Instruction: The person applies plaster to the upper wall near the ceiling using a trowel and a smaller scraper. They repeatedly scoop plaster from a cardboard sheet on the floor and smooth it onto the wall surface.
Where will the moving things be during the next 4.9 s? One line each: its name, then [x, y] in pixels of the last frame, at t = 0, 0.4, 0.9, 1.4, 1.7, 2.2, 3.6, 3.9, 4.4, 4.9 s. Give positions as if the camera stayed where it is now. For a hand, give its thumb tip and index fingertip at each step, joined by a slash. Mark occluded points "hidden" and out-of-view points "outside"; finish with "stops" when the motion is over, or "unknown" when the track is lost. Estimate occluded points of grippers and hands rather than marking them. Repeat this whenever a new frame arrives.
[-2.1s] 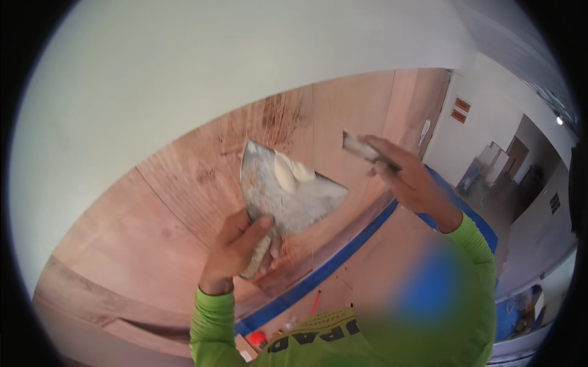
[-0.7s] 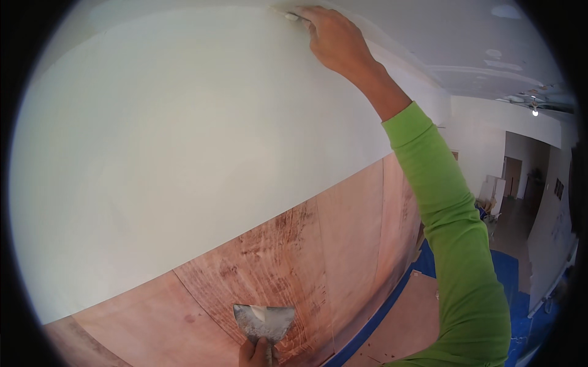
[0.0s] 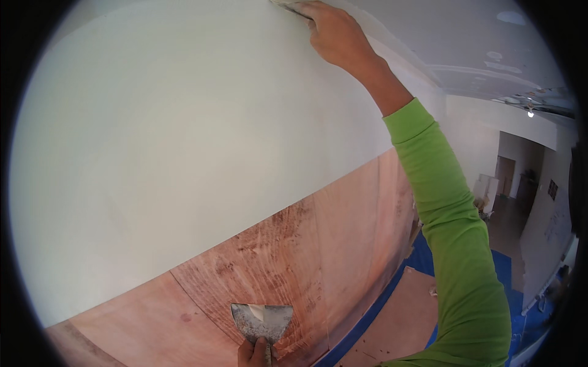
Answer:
wide metal putty knife with handle: [262, 324] [264, 325] [258, 332] [265, 333] [262, 339] [254, 344] [250, 348] [261, 341] [299, 331] [325, 318]
small rectangular metal scraper: [291, 8] [315, 24] [293, 9] [305, 41] [291, 8] [273, 5] [270, 5] [288, 49] [326, 316] [355, 308]
left hand: [267, 344]/[270, 345] [262, 342]/[269, 345] [260, 350]/[269, 353] [261, 348]/[270, 356] [268, 359]/[271, 358] [254, 358]/[263, 364] [250, 362]/outside [261, 359]/[264, 359] [288, 344]/[297, 345] [318, 331]/[316, 328]
right hand: [318, 19]/[302, 5] [332, 34]/[315, 20] [326, 18]/[307, 4] [326, 47]/[310, 36] [314, 16]/[294, 2] [299, 12]/outside [293, 13]/[275, 3] [316, 59]/[296, 43] [350, 319]/[323, 316] [363, 304]/[349, 302]

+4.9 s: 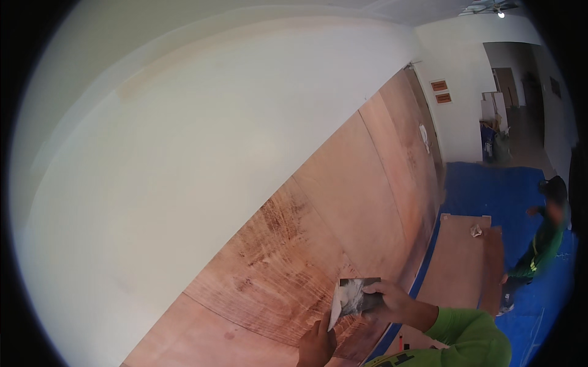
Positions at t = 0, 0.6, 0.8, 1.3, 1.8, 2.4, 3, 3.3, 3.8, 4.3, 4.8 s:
wide metal putty knife with handle: [334, 310] [336, 321] [334, 320] [337, 342] [319, 358] [323, 362] [302, 349] [299, 361] [305, 362] [288, 347] [291, 360]
small rectangular metal scraper: [359, 295] [364, 295] [378, 279] [229, 76] [140, 79] [167, 110] [319, 341] [310, 337] [327, 344] [323, 253] [103, 162]
left hand: [329, 324]/[327, 321] [326, 327]/[334, 328] [324, 333]/[331, 335] [320, 354]/[324, 349] outside outside/[306, 364] [300, 366]/[292, 352] outside outside [299, 359]/[304, 359] outside
right hand: [365, 290]/[352, 290] [383, 299]/[357, 296] [385, 284]/[376, 272] [251, 77]/[229, 68] [158, 71]/[144, 67] [184, 105]/[172, 101] [321, 336]/[311, 336] [316, 337]/[305, 335] [332, 346]/[320, 339] [332, 256]/[323, 251] [122, 159]/[107, 152]

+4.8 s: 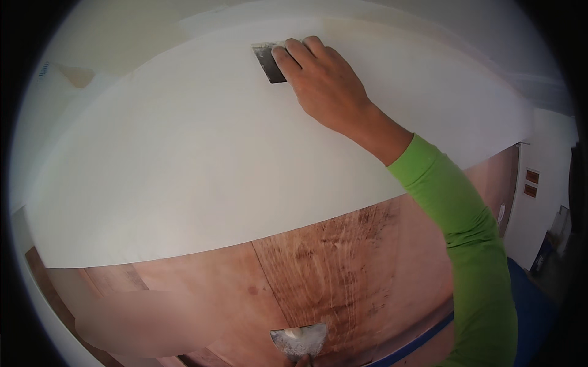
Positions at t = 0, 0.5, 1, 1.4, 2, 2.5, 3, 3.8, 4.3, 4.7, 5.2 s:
wide metal putty knife with handle: [300, 342] [282, 345] [260, 324] [258, 330] [258, 333] [263, 341] [264, 340] [264, 341] [265, 339] [265, 343] [294, 319]
small rectangular metal scraper: [275, 61] [273, 36] [286, 301] [280, 312] [368, 146] [326, 25] [318, 30] [310, 27] [327, 35] [310, 29] [349, 227]
left hand: [301, 358]/[302, 353] [288, 364]/[287, 359] [262, 341]/[267, 342] [262, 346]/[266, 348] [257, 347]/[258, 352] [264, 355]/[265, 360] [265, 355]/[266, 359] [265, 356]/[268, 361] [266, 354]/[266, 360] [266, 357]/[266, 364] [283, 331]/[292, 328]
right hand: [297, 71]/[287, 55] [306, 51]/[281, 30] [299, 308]/[280, 300] [296, 324]/[283, 320] [396, 157]/[372, 141] [347, 32]/[329, 19] [349, 44]/[326, 26] [330, 30]/[317, 17] [347, 43]/[324, 31] [332, 34]/[316, 22] [357, 240]/[331, 218]

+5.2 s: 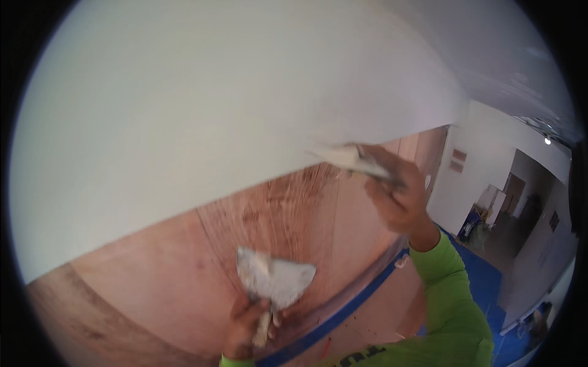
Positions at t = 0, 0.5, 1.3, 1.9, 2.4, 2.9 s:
wide metal putty knife with handle: [273, 283] [268, 284] [241, 303] [266, 312] [256, 310] [254, 315]
small rectangular metal scraper: [356, 161] [328, 248] [373, 62] outside outside outside
left hand: [267, 300]/[273, 294] [276, 308]/[283, 317] [248, 320]/[254, 323] [266, 331]/[270, 337] [257, 328]/[261, 334] [255, 332]/[259, 337]
right hand: [360, 177]/[343, 150] [335, 255]/[317, 246] [403, 85]/[377, 60] outside outside outside

